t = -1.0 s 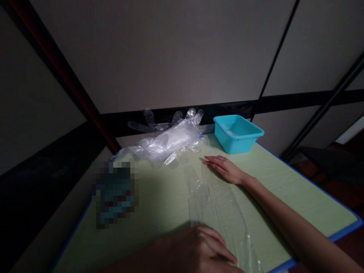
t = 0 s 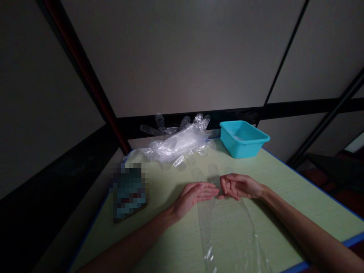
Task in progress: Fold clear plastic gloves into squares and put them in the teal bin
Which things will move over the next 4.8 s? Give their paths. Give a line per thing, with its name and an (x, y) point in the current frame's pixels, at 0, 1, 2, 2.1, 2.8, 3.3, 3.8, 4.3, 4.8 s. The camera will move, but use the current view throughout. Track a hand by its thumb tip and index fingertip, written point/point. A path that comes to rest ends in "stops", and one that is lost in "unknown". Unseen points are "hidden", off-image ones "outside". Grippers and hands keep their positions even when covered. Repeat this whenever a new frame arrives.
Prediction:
clear plastic glove: (229, 218) (229, 223) (228, 224) (228, 226) (226, 212) (221, 185) stops
left hand: (205, 183)/(216, 187) (217, 182)/(229, 188) (206, 178)/(224, 191) (206, 178)/(224, 191) (203, 174)/(225, 194) (210, 180)/(220, 180) (208, 177)/(220, 179) (209, 177)/(220, 180) (209, 180)/(215, 177)
right hand: (226, 176)/(227, 192) (257, 206)/(256, 206) outside/(251, 254) outside/(251, 256) (253, 205)/(247, 214) (235, 167)/(232, 176) (237, 184)/(233, 176) (231, 176)/(229, 163) (233, 173)/(233, 160)

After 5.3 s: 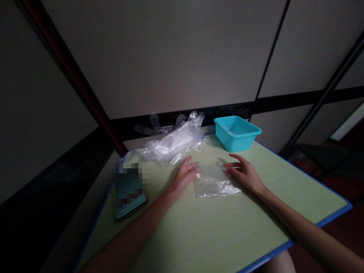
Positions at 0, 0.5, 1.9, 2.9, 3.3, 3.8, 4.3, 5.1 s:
left hand: (199, 170)/(191, 156) (203, 178)/(193, 153) (210, 201)/(203, 172) (220, 226)/(227, 195) (217, 217)/(221, 187) (216, 214)/(223, 198) (213, 211)/(219, 194) (210, 204)/(217, 189)
right hand: (227, 168)/(228, 156) (228, 169)/(229, 155) (223, 195)/(215, 171) unknown

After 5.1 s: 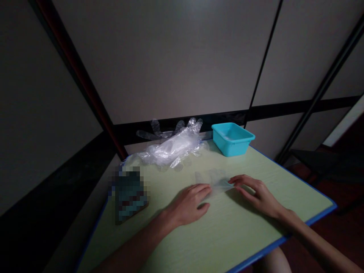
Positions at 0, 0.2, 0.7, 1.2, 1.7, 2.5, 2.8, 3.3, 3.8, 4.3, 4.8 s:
clear plastic glove: (216, 183) (219, 183) (223, 195) (218, 198) (214, 193) (212, 194) (212, 191) (212, 190) (212, 191) (213, 188) (217, 188)
left hand: (208, 205)/(214, 191) (203, 193)/(209, 191) (205, 182)/(204, 188) (209, 187)/(201, 184) (193, 182)/(187, 169) (186, 177)/(185, 173) (186, 177)/(186, 174) (190, 179)/(192, 169) (190, 179)/(193, 172) (206, 188)/(206, 171) unknown
right hand: (238, 189)/(233, 190) (238, 181)/(235, 183) (239, 176)/(240, 181) (227, 177)/(231, 179) (232, 185)/(238, 188) (237, 203)/(213, 172) (234, 203)/(216, 171) (219, 191)/(214, 170) (216, 191)/(213, 169) (215, 191)/(212, 171) (214, 190)/(211, 171)

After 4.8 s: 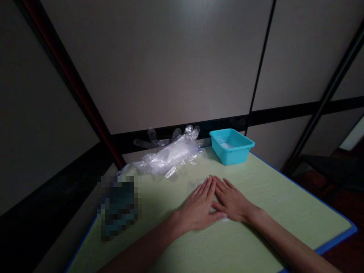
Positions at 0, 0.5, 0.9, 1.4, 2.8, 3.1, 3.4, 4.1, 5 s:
clear plastic glove: (212, 202) (207, 200) (205, 201) (208, 203) (206, 203) (207, 203) (205, 203) (203, 199) (203, 188)

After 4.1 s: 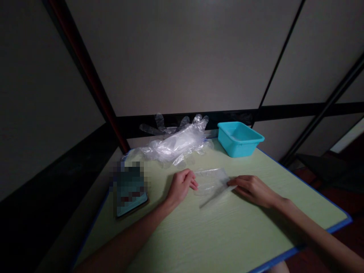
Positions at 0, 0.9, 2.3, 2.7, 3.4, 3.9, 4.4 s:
clear plastic glove: (212, 187) (211, 177) (206, 178) hidden hidden (210, 183) (212, 182)
left hand: (194, 171)/(195, 179) (198, 180)/(191, 169) (225, 212)/(223, 186) unknown
right hand: (235, 189)/(227, 187) (228, 172)/(222, 162) (233, 192)/(226, 189) stops

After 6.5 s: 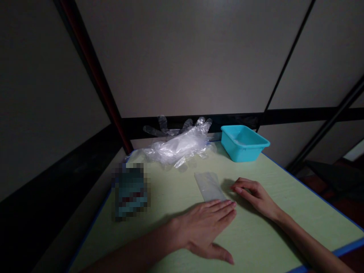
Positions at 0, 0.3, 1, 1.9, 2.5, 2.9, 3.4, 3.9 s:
clear plastic glove: (211, 190) (208, 187) (205, 185) (211, 192) (210, 190) (208, 188) (209, 188) (211, 190)
left hand: (238, 264)/(237, 213) (236, 265)/(239, 222) (233, 267)/(240, 219) unknown
right hand: (236, 189)/(233, 196) (227, 210)/(213, 203) (211, 212)/(195, 195) (199, 188)/(188, 173) (195, 179)/(191, 156) (194, 173)/(193, 153) (216, 170)/(206, 173) (215, 178)/(207, 178)

